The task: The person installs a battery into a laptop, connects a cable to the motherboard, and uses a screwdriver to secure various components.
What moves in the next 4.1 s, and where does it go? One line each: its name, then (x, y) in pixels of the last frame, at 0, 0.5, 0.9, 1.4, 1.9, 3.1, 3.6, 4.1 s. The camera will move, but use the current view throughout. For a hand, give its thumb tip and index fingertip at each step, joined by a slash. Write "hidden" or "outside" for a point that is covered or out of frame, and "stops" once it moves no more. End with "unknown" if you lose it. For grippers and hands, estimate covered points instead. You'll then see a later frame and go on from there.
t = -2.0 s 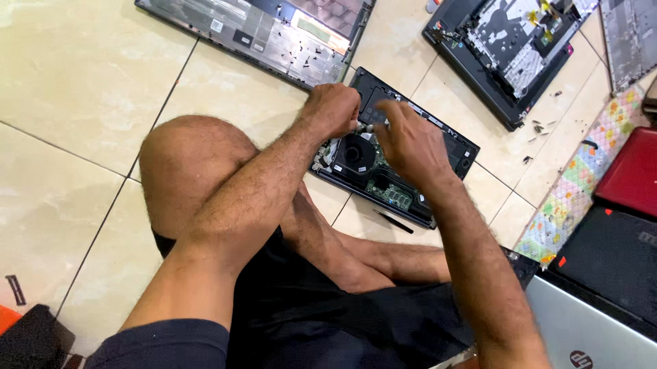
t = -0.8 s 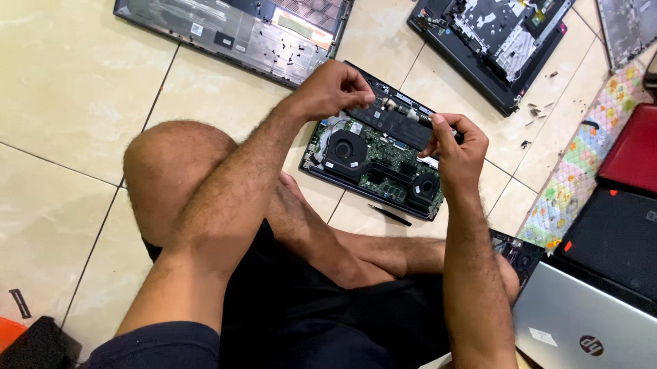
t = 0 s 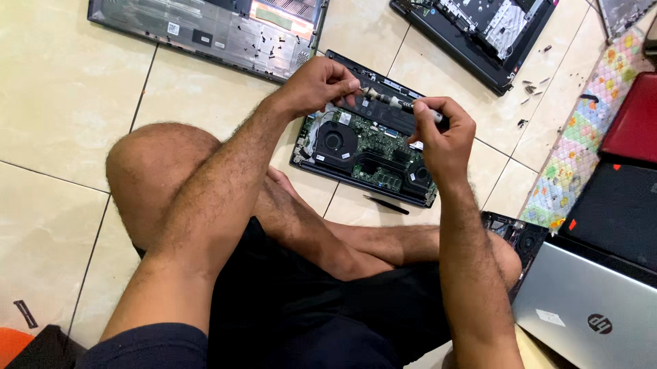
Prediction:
black and silver precision screwdriver: (402, 105) (400, 162) (384, 188) (375, 183) (375, 185) hidden hidden hidden
left hand: (360, 85)/(359, 96) (351, 105)/(354, 102) (360, 126)/(358, 126) (360, 115)/(358, 114) (358, 109)/(357, 111) (318, 86)/(317, 83) (235, 46)/(235, 41) (253, 46)/(250, 47)
right hand: (418, 102)/(414, 109) (401, 157)/(402, 157) (385, 189)/(387, 187) (383, 186)/(383, 188) (374, 193)/(369, 169) (375, 184)/(375, 180) (373, 179)/(370, 164) (376, 185)/(367, 178)

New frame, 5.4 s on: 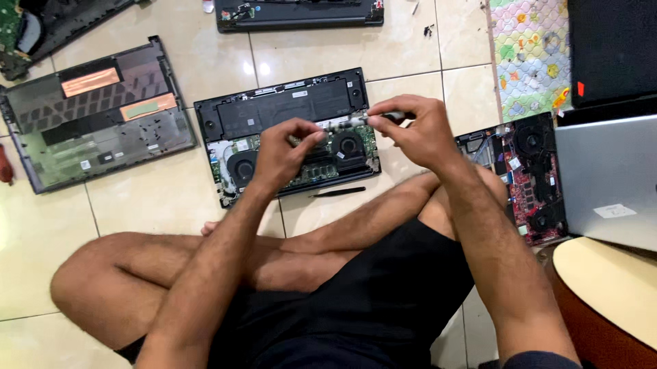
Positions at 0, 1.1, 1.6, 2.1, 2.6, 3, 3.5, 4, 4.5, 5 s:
black and silver precision screwdriver: (376, 119) (401, 127) (392, 134) (386, 134) (379, 135) stops
left hand: (323, 135)/(321, 130) (360, 138)/(358, 136) (372, 149)/(372, 142) (371, 150)/(370, 139) (370, 151)/(370, 140) (369, 153)/(370, 140) (354, 140)/(355, 123) (261, 123)/(262, 110) (232, 153)/(233, 137) (220, 145)/(218, 130)
right hand: (367, 121)/(367, 110) (400, 120)/(401, 115) (398, 134)/(395, 130) (392, 134)/(389, 131) (384, 134)/(386, 139) (379, 136)/(380, 138) (380, 136)/(372, 119) (383, 138)/(369, 109) (382, 139)/(376, 118) (380, 140)/(374, 129)

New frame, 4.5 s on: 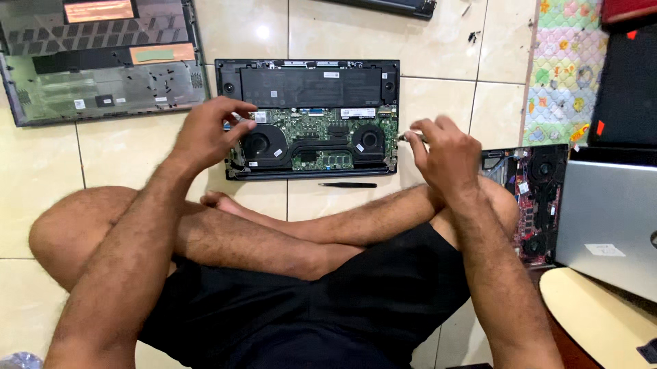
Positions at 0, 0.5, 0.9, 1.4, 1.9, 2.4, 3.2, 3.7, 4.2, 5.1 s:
black and silver precision screwdriver: (409, 137) (407, 138) (409, 140) (414, 139) (414, 140) (417, 137) (386, 158) (376, 173) (371, 170) (357, 172)
left hand: (251, 124)/(255, 108) (238, 114)/(239, 96) (133, 64)/(135, 63) (154, 96)/(155, 89) (150, 95)/(151, 95) (283, 111)/(284, 125) (341, 156)/(343, 156) (347, 192)/(357, 150) (343, 186)/(358, 154) (341, 182)/(351, 150)
right hand: (410, 140)/(409, 117) (407, 141)/(405, 129) (405, 139)/(410, 140) (410, 136)/(414, 135) (409, 139)/(412, 136) (410, 145)/(411, 134) (391, 157)/(390, 151) (373, 174)/(377, 168) (371, 172)/(374, 168) (354, 172)/(357, 164)

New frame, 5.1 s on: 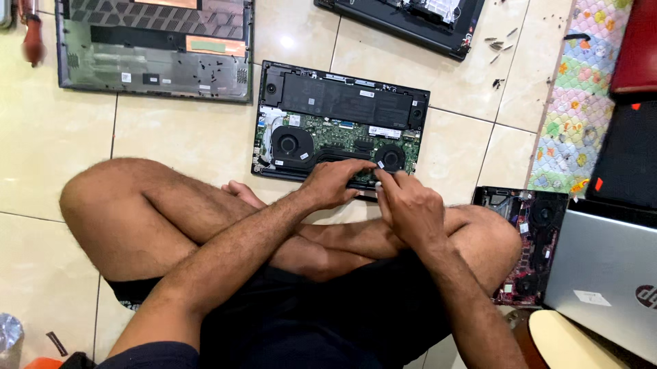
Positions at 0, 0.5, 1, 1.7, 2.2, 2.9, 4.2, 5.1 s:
black and silver precision screwdriver: (380, 186) (382, 183) (382, 185) (385, 189) (385, 189) (385, 190) (385, 187) (398, 176)
left hand: (358, 193)/(373, 165) (358, 190)/(373, 163) (348, 166)/(364, 145) (190, 66)/(195, 60) (192, 67)/(192, 59) (203, 70)/(202, 63) (214, 69)/(216, 66) (242, 53)/(242, 52)
right hand: (377, 185)/(381, 179) (381, 191)/(379, 176) (383, 189)/(379, 167) (382, 198)/(379, 163) (384, 194)/(379, 166) (382, 189)/(383, 171) (382, 187)/(383, 170) (390, 182)/(396, 173)

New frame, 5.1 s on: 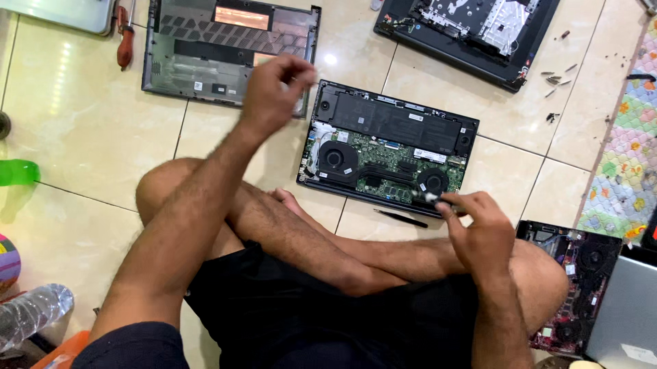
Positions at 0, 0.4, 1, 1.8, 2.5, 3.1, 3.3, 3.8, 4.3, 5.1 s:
black and silver precision screwdriver: (443, 200) (411, 186) (409, 186) (406, 186) (364, 144) (339, 132) (328, 131) (328, 130) (333, 131) hidden
left hand: (309, 72)/(309, 71) (368, 172)/(367, 167) (366, 175)/(369, 174) (361, 173)/(363, 172) (312, 115)/(323, 114) (317, 115)/(325, 110) (322, 121)/(326, 117) (330, 133)/(329, 130) (329, 133)/(329, 129) (327, 128)/(328, 128)
right hand: (434, 205)/(441, 197) (417, 188)/(420, 179) (411, 191)/(415, 182) (411, 190)/(414, 183) (360, 138)/(364, 136) (340, 128)/(345, 127) (332, 129)/(336, 129) (327, 123)/(338, 123) (330, 124)/(330, 118) (333, 128)/(322, 112)

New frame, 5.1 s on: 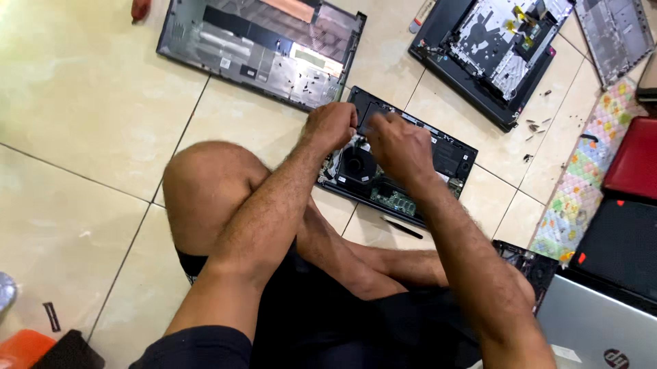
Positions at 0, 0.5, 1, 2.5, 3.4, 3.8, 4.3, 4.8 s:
black and silver precision screwdriver: hidden hidden hidden hidden (433, 164) (443, 209) (450, 204) (447, 205)
left hand: (354, 132)/(354, 132) (301, 77)/(306, 71) (285, 72)/(279, 63) (312, 93)/(310, 91) (377, 132)/(375, 128) (406, 191)/(401, 188) (405, 183)/(404, 179) (361, 126)/(359, 123)
right hand: (373, 135)/(365, 118) (374, 131)/(370, 124) (376, 137)/(370, 123) (373, 137)/(362, 122) (430, 171)/(434, 161) (444, 213)/(447, 204) (451, 206)/(452, 199) (448, 206)/(450, 200)

